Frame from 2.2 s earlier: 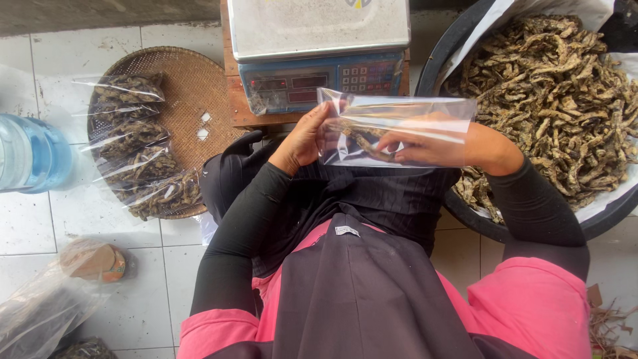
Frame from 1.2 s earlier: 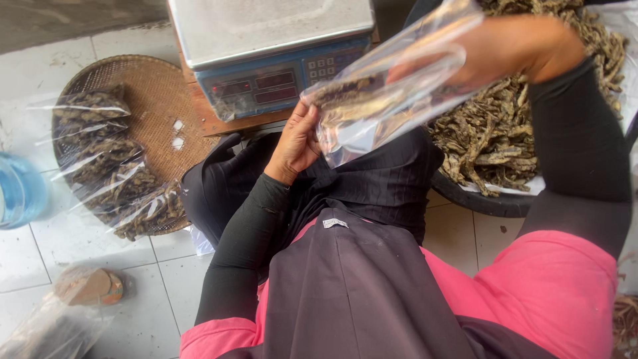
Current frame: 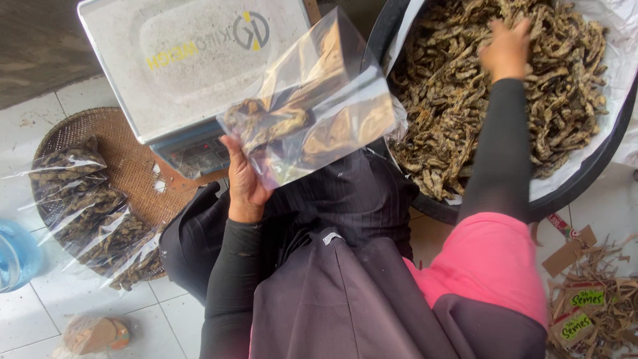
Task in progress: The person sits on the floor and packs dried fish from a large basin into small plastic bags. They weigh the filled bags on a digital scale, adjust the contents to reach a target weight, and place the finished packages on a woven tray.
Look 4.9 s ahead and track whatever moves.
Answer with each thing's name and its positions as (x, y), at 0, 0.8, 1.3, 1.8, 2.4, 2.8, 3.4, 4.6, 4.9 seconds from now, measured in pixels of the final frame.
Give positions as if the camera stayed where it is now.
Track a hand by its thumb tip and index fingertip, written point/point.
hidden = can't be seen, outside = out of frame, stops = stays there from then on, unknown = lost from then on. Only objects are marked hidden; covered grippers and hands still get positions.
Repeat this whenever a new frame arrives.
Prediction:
clear plastic bag: (309, 108) (313, 124) (304, 132) (320, 135) (341, 203) (340, 186) (325, 181) (262, 150) (246, 150)
first bunch of dried fish: (267, 122) (275, 140) (266, 148) (283, 150) (300, 177) hidden hidden hidden hidden
second bunch of dried fish: hidden (551, 76) (499, 75) (455, 132) (342, 234) (332, 209) (313, 207) hidden hidden
left hand: (220, 139)/(255, 115) (229, 155)/(256, 121) (221, 164)/(244, 136) (245, 163)/(263, 142) (289, 186)/(296, 162) (279, 174)/(293, 157) (257, 170)/(278, 149) (224, 178)/(245, 141) (210, 165)/(230, 134)
right hand: (483, 46)/(496, 21) (544, 82)/(555, 74) (496, 86)/(508, 75) (464, 164)/(480, 150) (381, 243)/(356, 234) (368, 208)/(349, 192) (342, 213)/(320, 191) (461, 24)/(459, 25) (399, 83)/(409, 47)

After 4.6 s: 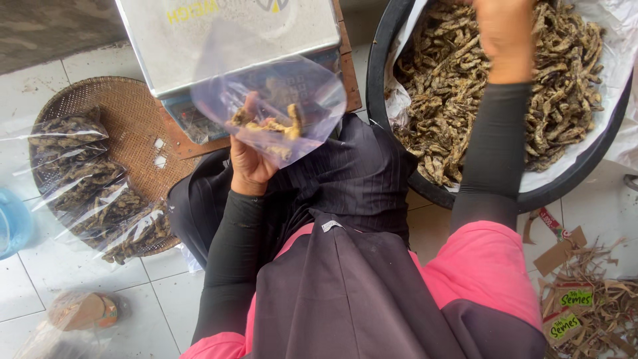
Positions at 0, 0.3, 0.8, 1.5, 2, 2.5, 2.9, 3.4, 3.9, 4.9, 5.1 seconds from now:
clear plastic bag: (271, 105) (256, 105) (281, 81) (338, 120) (332, 139) (333, 133) (323, 131) (316, 132) (279, 102) (266, 89) (274, 89)
dried fish piece: hidden hidden (417, 52) (412, 120) (328, 142) hidden hidden hidden hidden hidden hidden
left hand: (232, 127)/(255, 96) (220, 115)/(241, 87) (223, 99)/(242, 80) (282, 127)/(290, 106) (284, 144)/(299, 120) (276, 135)/(297, 116) (272, 137)/(290, 111) (270, 136)/(275, 121) (233, 131)/(252, 104) (233, 112)/(247, 93) (238, 109)/(250, 91)
right hand: outside (404, 69)/(416, 34) (410, 56)/(419, 43) (450, 124)/(434, 103) (354, 144)/(327, 120) (336, 133)/(317, 120) (323, 134)/(302, 131) (367, 143)/(317, 130) unknown

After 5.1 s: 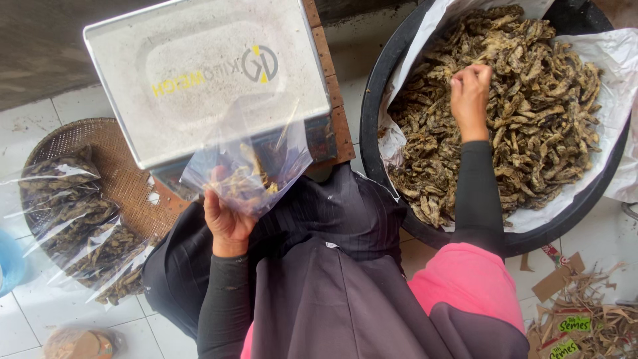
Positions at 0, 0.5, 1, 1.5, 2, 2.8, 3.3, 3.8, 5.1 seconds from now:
clear plastic bag: (249, 165) (303, 192) (303, 218) (310, 237) (281, 192) (290, 181) (307, 183) (318, 194) (308, 236)
broad dried fish piece: (484, 58) (437, 161) (329, 230) (294, 254) hidden hidden hidden hidden hidden
curved dried fish piece: hidden hidden hidden hidden hidden hidden (470, 136) (474, 146) (288, 254)
left hand: (210, 191)/(224, 166) (247, 209)/(257, 189) (259, 232)/(264, 210) (259, 228)/(269, 199) (227, 220)/(249, 190) (234, 210)/(250, 186) (255, 206)/(261, 180) (271, 212)/(272, 185) (258, 219)/(273, 197)
right hand: (454, 79)/(457, 79) (478, 180)/(484, 179) (367, 236)/(354, 228) (316, 260)/(296, 241) unknown

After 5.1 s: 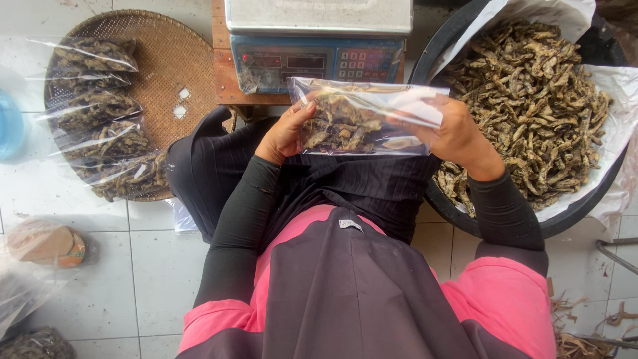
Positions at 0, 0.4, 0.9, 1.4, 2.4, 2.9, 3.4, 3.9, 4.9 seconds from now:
clear plastic bag: (367, 117) (364, 113) (345, 93) (328, 81) (361, 89) (367, 104) (365, 105) (366, 109) (360, 98)
small clump of dried fish: hidden hidden hidden hidden (521, 65) (418, 105) (393, 103) (387, 110) (384, 106)
left hand: (314, 102)/(328, 92) (313, 104)/(326, 92) (290, 95)/(306, 83) (274, 85)/(298, 74) (306, 92)/(314, 74) (316, 98)/(324, 83) (319, 102)/(332, 92) (302, 92)/(330, 90) (299, 99)/(322, 86)
right hand: (396, 125)/(389, 109) (387, 116)/(382, 103) (477, 103)/(460, 87) (439, 141)/(451, 118) (519, 66)/(537, 59) (425, 102)/(423, 81) (408, 87)/(404, 71) (425, 98)/(405, 80) (432, 78)/(426, 76)

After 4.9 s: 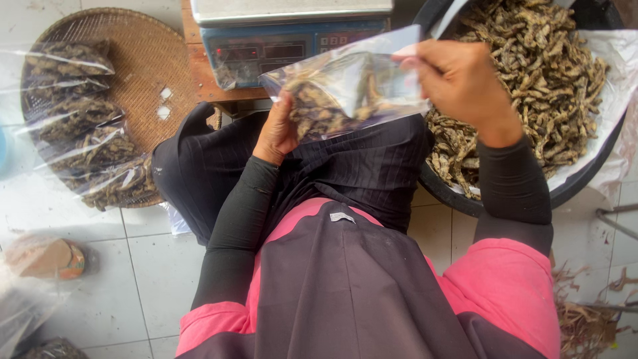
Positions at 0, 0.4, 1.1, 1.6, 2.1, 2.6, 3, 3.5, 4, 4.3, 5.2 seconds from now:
clear plastic bag: (344, 86) (316, 69) (322, 72) (345, 93) (349, 101) (347, 99) (323, 81) (312, 71) (315, 72) (326, 75) (347, 100)
long dried fish piece: hidden hidden (486, 87) (440, 78) (379, 88) (370, 82) hidden hidden hidden hidden hidden
thin dried fish pieces: hidden hidden hidden hidden hidden hidden hidden hidden (455, 79) (467, 60) (392, 104)
left hand: (282, 93)/(307, 78) (253, 90)/(284, 68) (263, 91)/(290, 74) (291, 99)/(302, 78) (298, 101)/(312, 85) (294, 104)/(314, 88) (267, 100)/(296, 86) (260, 91)/(288, 74) (260, 90)/(289, 74) (272, 92)/(298, 81) (293, 99)/(312, 91)
right hand: (416, 58)/(409, 57) (532, 78)/(530, 75) (501, 80)/(519, 68) (456, 76)/(467, 71) (398, 85)/(393, 67) (380, 76)/(373, 76) (551, 27)/(536, 24) (420, 104)/(427, 87) (453, 80)/(457, 80) (490, 56)/(491, 53) (423, 96)/(416, 91)

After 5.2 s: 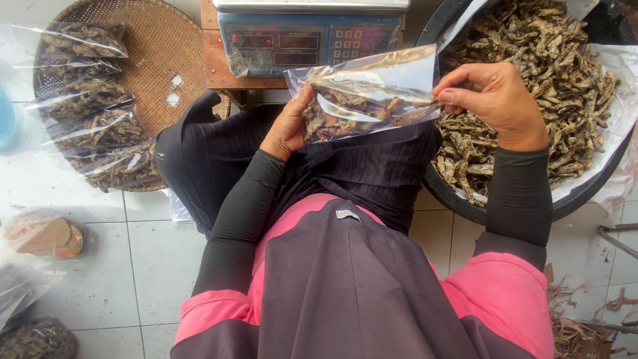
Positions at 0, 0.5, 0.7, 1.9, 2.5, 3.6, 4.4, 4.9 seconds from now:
clear plastic bag: (363, 94) (369, 105) (368, 103) (368, 112) (375, 106) (347, 72) stops
thin dried fish pieces: (411, 100) (396, 105) (390, 101) hidden hidden hidden hidden hidden
left hand: (308, 87)/(327, 81) (316, 91)/(332, 85) (315, 88)/(332, 84) (308, 87)/(338, 87) (311, 87)/(340, 88) (291, 75)/(320, 66) (291, 77)/(315, 71) (292, 76)/(316, 73)
right hand: (444, 94)/(437, 89) (419, 108)/(409, 103) (412, 109)/(401, 90) (397, 112)/(390, 102) (407, 126)/(401, 113) (473, 87)/(469, 77) (444, 96)/(460, 71) (447, 86)/(458, 65)

